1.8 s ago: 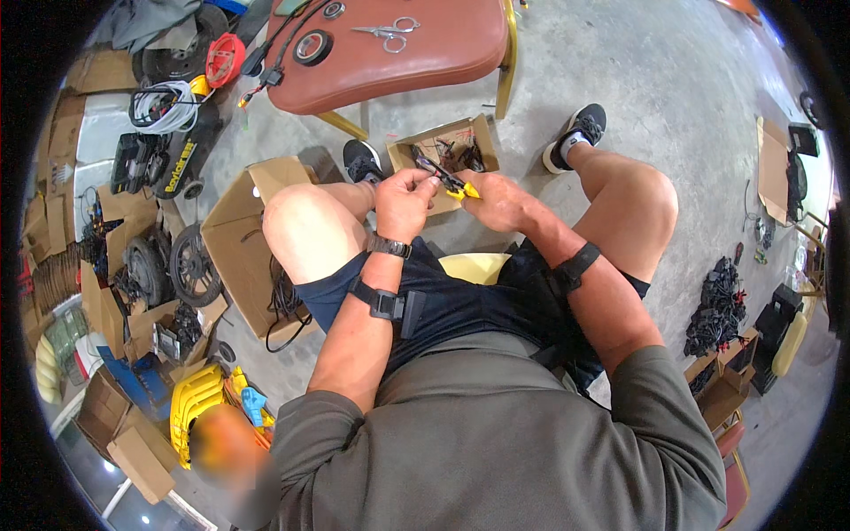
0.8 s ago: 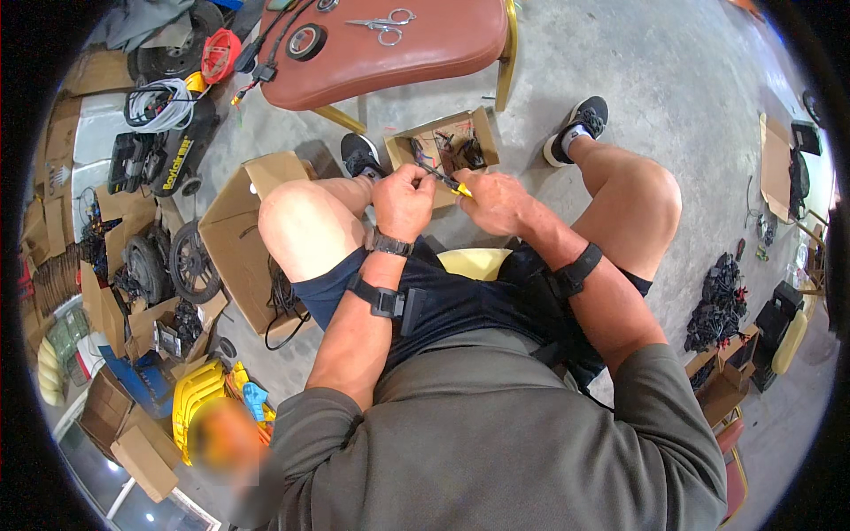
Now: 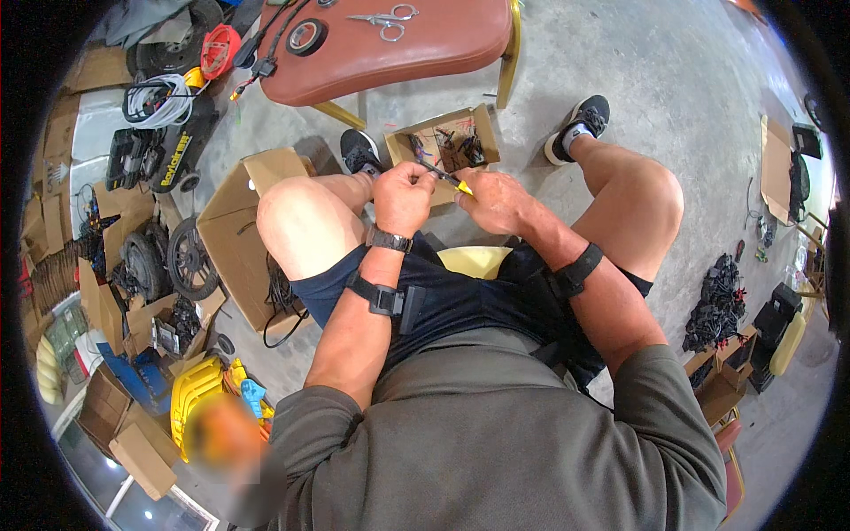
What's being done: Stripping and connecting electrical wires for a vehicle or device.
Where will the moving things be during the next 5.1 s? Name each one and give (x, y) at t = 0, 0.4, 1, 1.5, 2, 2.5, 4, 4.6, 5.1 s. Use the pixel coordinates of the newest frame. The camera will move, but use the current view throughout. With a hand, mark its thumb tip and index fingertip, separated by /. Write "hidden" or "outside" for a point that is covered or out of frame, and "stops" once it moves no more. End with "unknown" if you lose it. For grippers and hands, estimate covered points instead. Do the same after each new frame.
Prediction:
right hand: (460, 197)/(465, 183) (459, 199)/(461, 183) (460, 199)/(461, 181) (465, 193)/(462, 177) (461, 187)/(462, 184) (464, 191)/(460, 169) (473, 188)/(458, 165) (472, 183)/(455, 150) (472, 181)/(455, 149)

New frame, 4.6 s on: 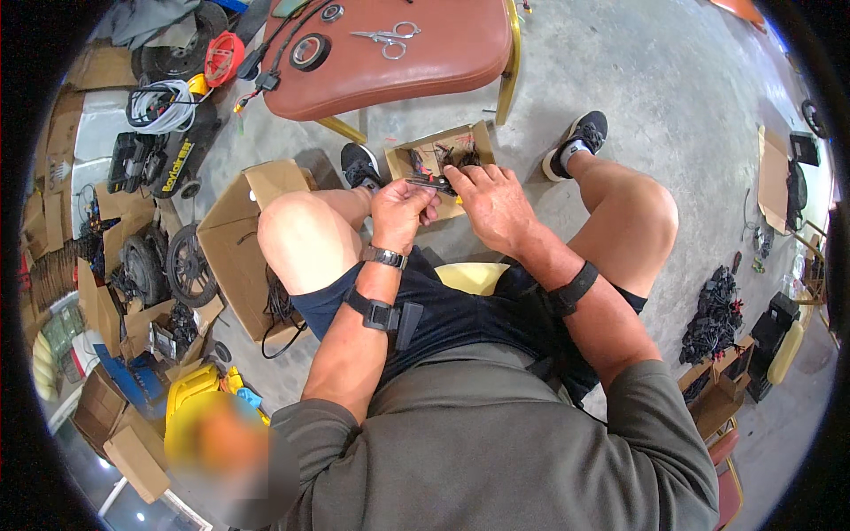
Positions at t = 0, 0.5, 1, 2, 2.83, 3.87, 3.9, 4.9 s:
yellow-handled wire strippers: (448, 189) (447, 187) (449, 192) (454, 193) (477, 168) (466, 183) (466, 184) (473, 161)
short black wire: (422, 190) (421, 189) (421, 188) (434, 191) (426, 181) (437, 175) (438, 176) (454, 193)
left hand: (430, 188)/(432, 191) (425, 186)/(426, 190) (426, 186)/(427, 190) (434, 187)/(433, 192) (433, 181)/(431, 180) (439, 180)/(441, 172) (440, 181)/(442, 173) (459, 201)/(461, 199)
right hand: (471, 200)/(454, 167) (470, 198)/(453, 167) (466, 205)/(453, 180) (470, 204)/(462, 190) (481, 181)/(485, 171) (473, 197)/(469, 180) (473, 198)/(469, 181) (464, 184)/(468, 176)

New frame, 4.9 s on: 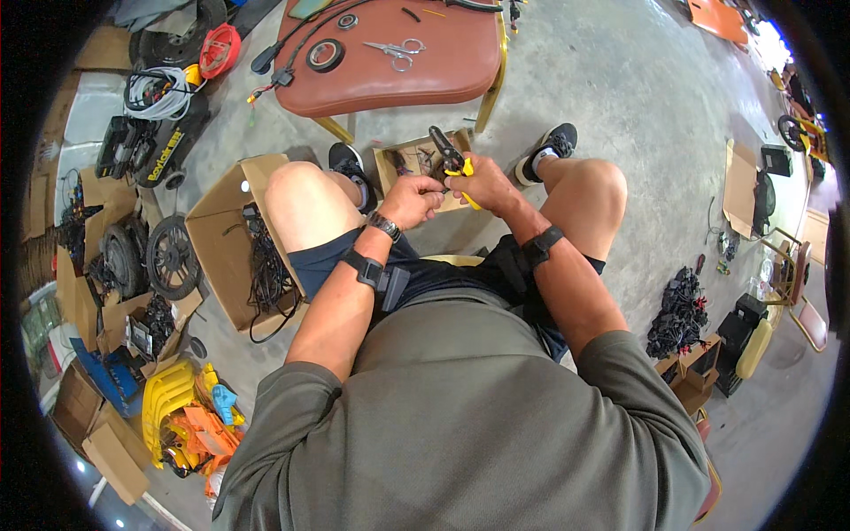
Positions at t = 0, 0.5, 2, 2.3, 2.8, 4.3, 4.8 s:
yellow-handled wire strippers: (456, 163) (451, 165) (451, 160) (450, 159) (447, 161) (439, 178) (440, 177)
short black wire: (437, 191) (433, 186) (427, 183) (426, 181) (426, 180) (406, 171) (408, 170)
left hand: (441, 198)/(443, 197) (437, 192)/(436, 190) (434, 188)/(433, 184) (432, 184)/(430, 181) (433, 183)/(432, 181) (412, 169)/(411, 168) (415, 171)/(410, 171)

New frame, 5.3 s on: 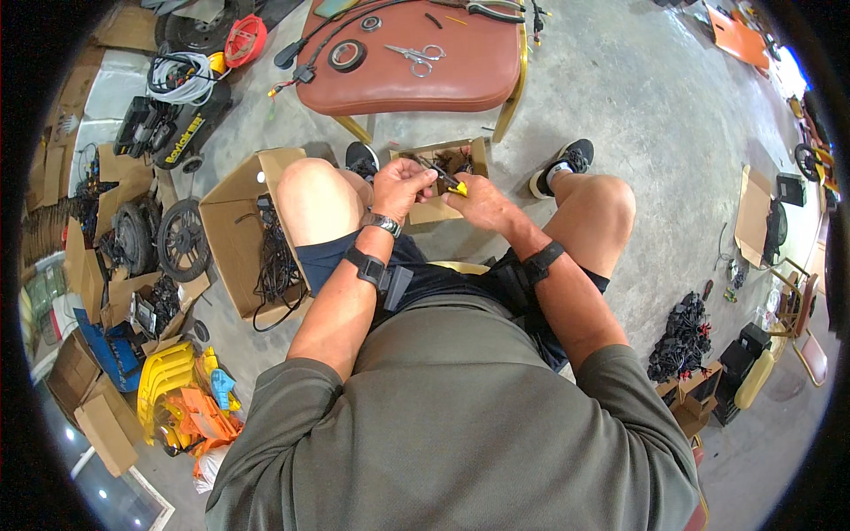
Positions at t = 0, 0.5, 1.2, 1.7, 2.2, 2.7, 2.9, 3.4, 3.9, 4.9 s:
yellow-handled wire strippers: (453, 185) (454, 182) (432, 196) (427, 202) stops
short black wire: (424, 171) (423, 172) (399, 191) (397, 194) (397, 194) (398, 195) (398, 194) (398, 190) (395, 194) (393, 198)
left hand: (431, 173)/(423, 172) (433, 174)/(435, 160) (410, 196)/(409, 176) (404, 197)/(405, 180) (407, 199)/(407, 180) (408, 200)/(408, 185) (408, 199)/(410, 183) (405, 195)/(409, 177) (405, 200)/(407, 179) (407, 205)/(410, 186)
right hand: (445, 195)/(451, 183) (442, 195)/(446, 197) (427, 208)/(438, 210) (432, 218)/(435, 215) (429, 219)/(429, 213) (428, 218)/(436, 218) (428, 221)/(435, 215) (422, 212)/(437, 208) (426, 216)/(437, 215) (426, 221)/(438, 215)

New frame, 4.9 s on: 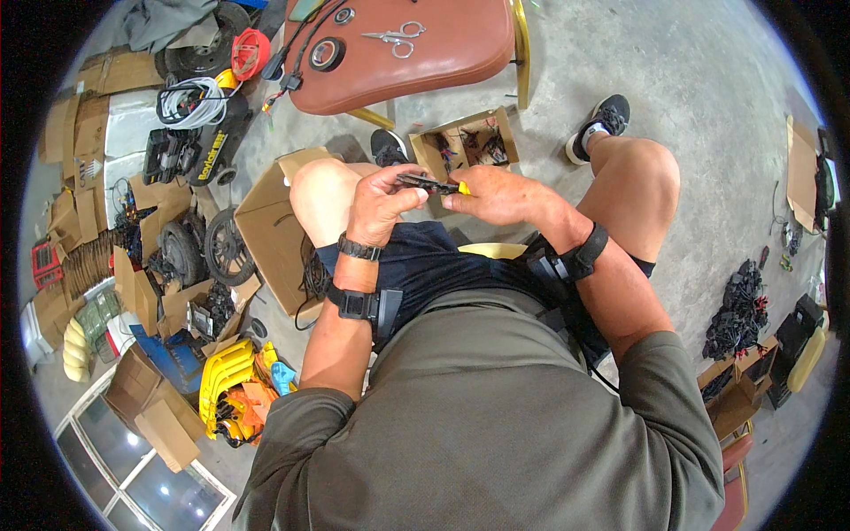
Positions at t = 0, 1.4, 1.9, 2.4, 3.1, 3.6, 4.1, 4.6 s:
left hand: (423, 193)/(424, 172) (425, 190)/(419, 173) (430, 190)/(424, 170) (429, 191)/(422, 163) (422, 177)/(410, 154) (424, 178)/(418, 172) (426, 179)/(421, 175) (427, 182)/(423, 177)
right hand: (446, 207)/(461, 197) (453, 200)/(462, 187) (476, 181)/(464, 168) (464, 184)/(452, 166) (445, 198)/(460, 190) (448, 195)/(464, 183) unknown

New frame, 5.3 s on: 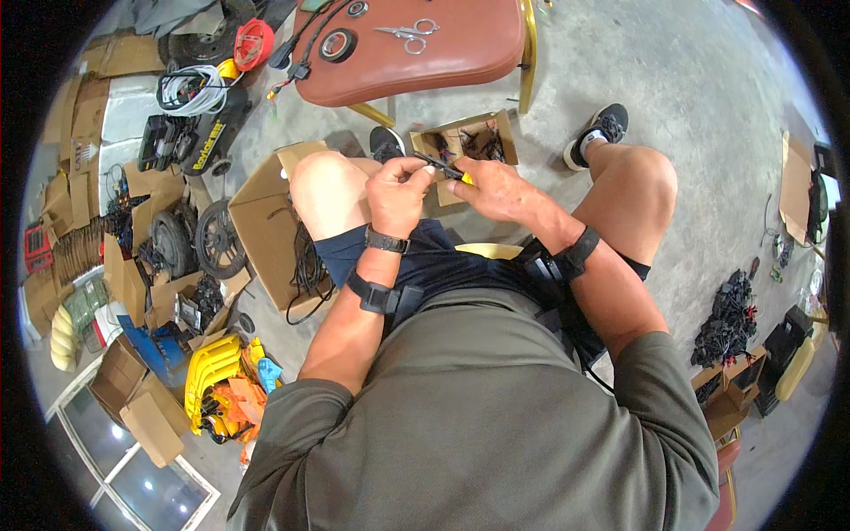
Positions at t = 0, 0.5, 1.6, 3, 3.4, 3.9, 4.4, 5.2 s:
yellow-handled wire strippers: (456, 174) (448, 167) (471, 180) (456, 184) (464, 178) (453, 183) (479, 169) (447, 168)
short black wire: (416, 171) (403, 170) (434, 176) (417, 167) (427, 159) (408, 167) (425, 153) (407, 163)
left hand: (428, 170)/(426, 167) (418, 166)/(413, 164) (447, 176)/(448, 165) (422, 172)/(419, 157) (432, 164)/(431, 151) (402, 160)/(404, 160) (417, 147)/(420, 146) (408, 168)/(408, 159)
right hand: (452, 186)/(462, 174) (448, 182)/(454, 163) (478, 200)/(484, 194) (469, 200)/(470, 195) (476, 198)/(478, 193) (463, 200)/(467, 192) (486, 188)/(494, 178) (458, 186)/(460, 169)

